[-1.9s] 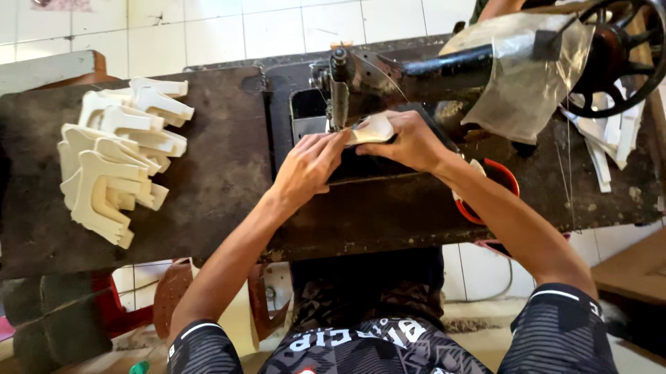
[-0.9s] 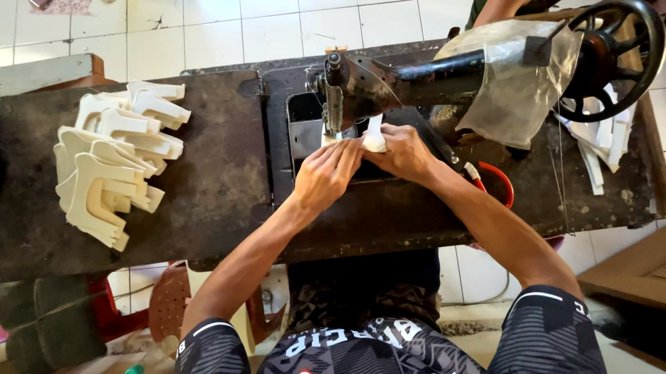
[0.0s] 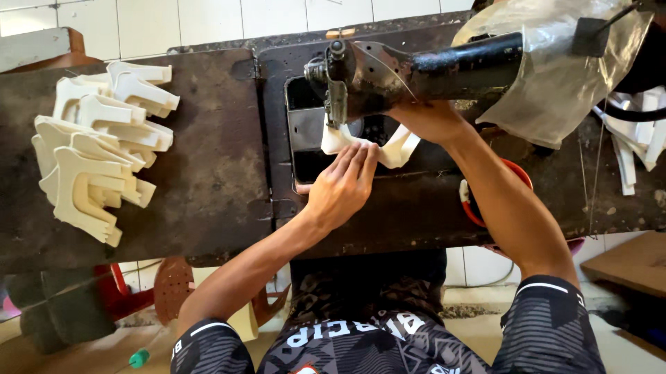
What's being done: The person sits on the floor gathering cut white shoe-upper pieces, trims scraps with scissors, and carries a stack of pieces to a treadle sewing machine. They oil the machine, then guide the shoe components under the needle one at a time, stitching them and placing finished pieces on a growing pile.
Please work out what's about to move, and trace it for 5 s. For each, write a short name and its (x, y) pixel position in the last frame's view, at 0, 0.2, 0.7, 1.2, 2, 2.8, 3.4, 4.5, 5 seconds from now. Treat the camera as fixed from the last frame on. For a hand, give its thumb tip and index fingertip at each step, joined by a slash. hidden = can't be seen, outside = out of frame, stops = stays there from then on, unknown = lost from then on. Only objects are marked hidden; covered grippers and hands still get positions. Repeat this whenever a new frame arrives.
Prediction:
white U-shaped shoe-upper piece: (369, 149) (369, 148) (368, 144) (362, 152) (350, 155) (352, 140) (353, 148) (350, 138) (350, 147)
left hand: (364, 170)/(369, 143) (364, 170)/(369, 142) (364, 167)/(368, 139) (351, 170)/(358, 147) (338, 163)/(344, 149) (337, 164)/(352, 153) (354, 180)/(354, 159) (355, 173)/(349, 157) (355, 176)/(349, 157)
right hand: (378, 105)/(373, 66) (379, 111)/(375, 79) (380, 115)/(378, 111) (382, 117)/(385, 120) (375, 140)/(388, 140) (365, 173)/(361, 160) (556, 215)/(572, 205) (434, 203)/(448, 181) (383, 167)/(387, 147)

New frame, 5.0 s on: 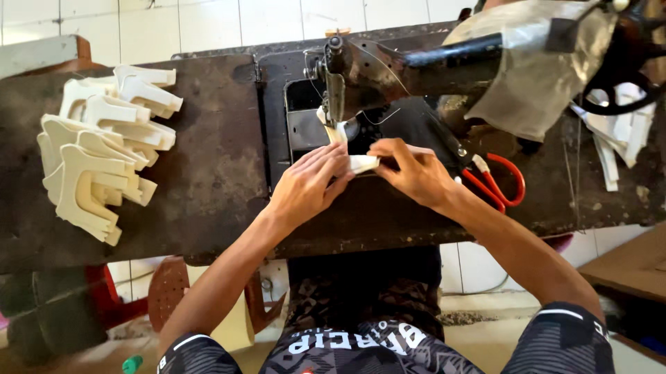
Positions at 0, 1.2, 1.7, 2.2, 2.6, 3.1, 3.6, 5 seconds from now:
white U-shaped shoe-upper piece: (343, 149) (343, 156) (346, 151) (345, 143) (338, 143) (331, 137) (327, 132) (298, 137)
left hand: (349, 176)/(342, 157) (339, 182)/(352, 159) (334, 171)/(351, 147) (327, 162)/(345, 142) (324, 163)/(338, 140) (337, 154)/(322, 124) (329, 143)/(322, 112) (336, 147)/(318, 125)
right hand: (375, 168)/(379, 149) (376, 175)/(371, 162) (375, 169)/(370, 155) (375, 169)/(362, 150) (374, 171)/(356, 152) (373, 117)/(373, 115) (367, 115)/(362, 105) (366, 117)/(359, 111)

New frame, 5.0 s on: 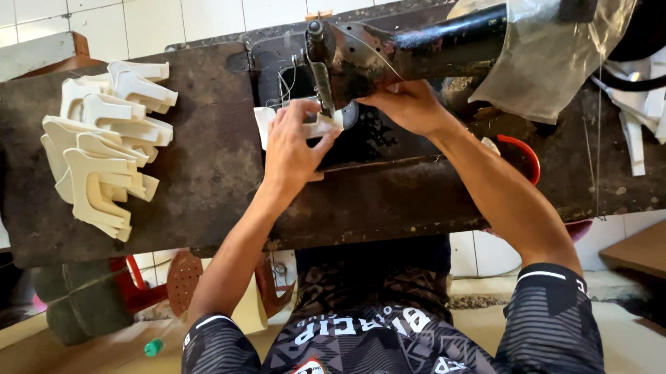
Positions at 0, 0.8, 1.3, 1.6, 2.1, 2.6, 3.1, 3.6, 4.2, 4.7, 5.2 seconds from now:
white U-shaped shoe-upper piece: (297, 125) (280, 83) (284, 81) (285, 85) stops
narrow white strip with rounded end: hidden hidden hidden hidden hidden (665, 114) (490, 170) (404, 185) (384, 212) (382, 182) (369, 176)
black sewing machine handwheel: (640, 33) (635, 32) outside stops
left hand: (335, 133)/(315, 111) (324, 117)/(310, 98) (275, 87)/(259, 67) (269, 85)/(242, 60) (391, 185)/(403, 185) (424, 193)/(439, 189) (479, 185)/(481, 160) (399, 169)/(401, 162) (382, 195)/(379, 190) (372, 171)/(368, 153) (360, 177)/(359, 164)
right hand: (367, 100)/(359, 94) (627, 24)/(642, 4) outside (514, 177)/(514, 181) (661, 184)/outside (656, 129)/outside (483, 206)/(483, 196) (409, 176)/(417, 166) (440, 151)/(451, 148) outside (374, 194)/(380, 160)

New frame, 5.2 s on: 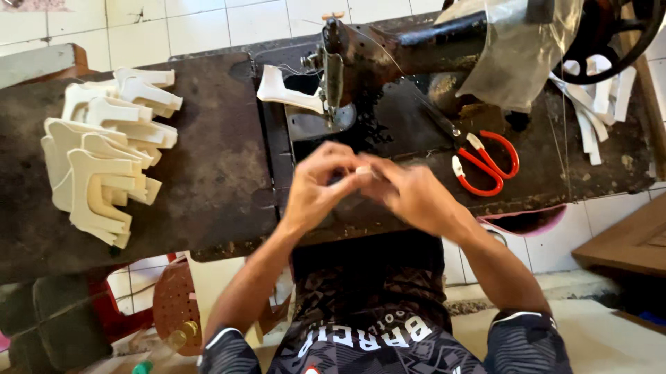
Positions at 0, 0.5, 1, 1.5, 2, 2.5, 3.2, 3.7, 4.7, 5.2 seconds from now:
white U-shaped shoe-upper piece: (284, 91) (313, 122) (316, 131) (316, 128) (317, 127) (315, 120) (313, 116) (314, 113) (310, 110) (309, 109)
narrow white strip with rounded end: (365, 170) outside (365, 119) (360, 119) (359, 118) (360, 116) (359, 118) (348, 120) stops
left hand: (357, 173)/(355, 161) (316, 144)/(308, 125) (332, 152)/(329, 129) (330, 155)/(325, 139) (329, 155)/(330, 130) (324, 173)/(329, 132) (323, 155)/(329, 122) (322, 146)/(327, 123) (322, 135)/(326, 122) (319, 137)/(322, 125)
right hand: (372, 186)/(375, 155) (366, 13)/(349, 29) (369, 115)/(369, 112) (358, 116)/(359, 116) (354, 114)/(356, 114) (609, 5)/(607, 2) (427, 122)/(429, 113) (364, 123)/(379, 128) (357, 123)/(351, 115) (356, 122)/(352, 114)

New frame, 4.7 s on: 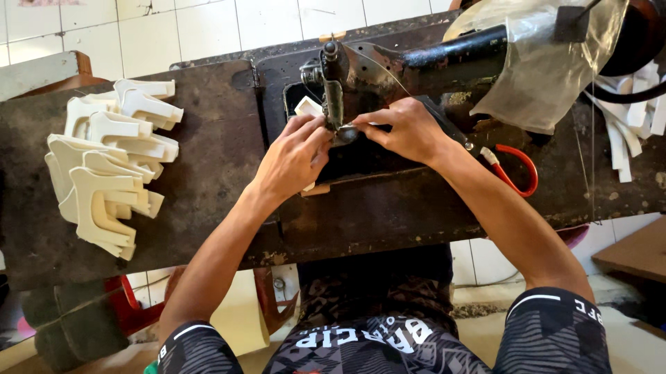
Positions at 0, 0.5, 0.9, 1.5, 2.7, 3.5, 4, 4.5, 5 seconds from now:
white U-shaped shoe-upper piece: (312, 119) (312, 118) (365, 152) (362, 155) (364, 148) (340, 138) (344, 137) stops
left hand: (325, 146)/(330, 132) (323, 146)/(326, 134) (335, 150)/(324, 137) (330, 156)/(332, 142) (332, 143)/(331, 134) (326, 137)/(320, 127) (320, 134)/(320, 124) stops
right hand: (363, 131)/(356, 122) (362, 130)/(358, 121) (362, 89)/(366, 35) (356, 98)/(352, 62) (357, 97)/(357, 62) (352, 98)/(357, 43) (366, 97)/(357, 83) (370, 97)/(371, 90) (368, 92)/(361, 76)

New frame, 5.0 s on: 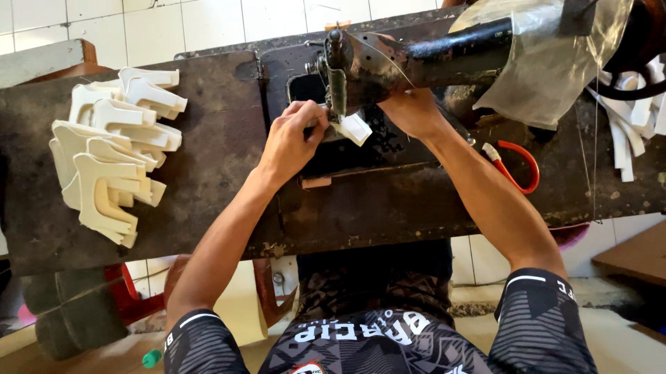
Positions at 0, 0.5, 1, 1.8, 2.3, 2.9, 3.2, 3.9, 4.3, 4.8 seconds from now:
white U-shaped shoe-upper piece: (349, 127) (315, 97) (313, 92) (305, 70) (302, 54) (299, 46) (294, 48) (263, 84) (260, 118) (276, 159)
narrow white strip with rounded end: hidden (339, 154) (338, 156) (338, 141) (336, 130) (335, 127) (336, 124) (316, 119) (325, 130) (336, 133)
left hand: (320, 125)/(319, 120) (341, 146)/(326, 145) (337, 139)/(324, 110) (333, 146)/(327, 106) (333, 138)/(326, 107) (333, 131)/(326, 108) (334, 127)/(331, 105) (335, 141)/(323, 117) (336, 152)/(325, 129) (339, 156)/(338, 131)
right hand: (371, 87)/(365, 71) (364, 92)/(371, 49) (359, 141)/(352, 128) (361, 146)/(352, 134) (359, 138)/(353, 128) (376, 98)/(378, 79) (374, 102)/(374, 101) (370, 102)/(368, 94) (374, 103)/(374, 99) (370, 101)/(371, 93)

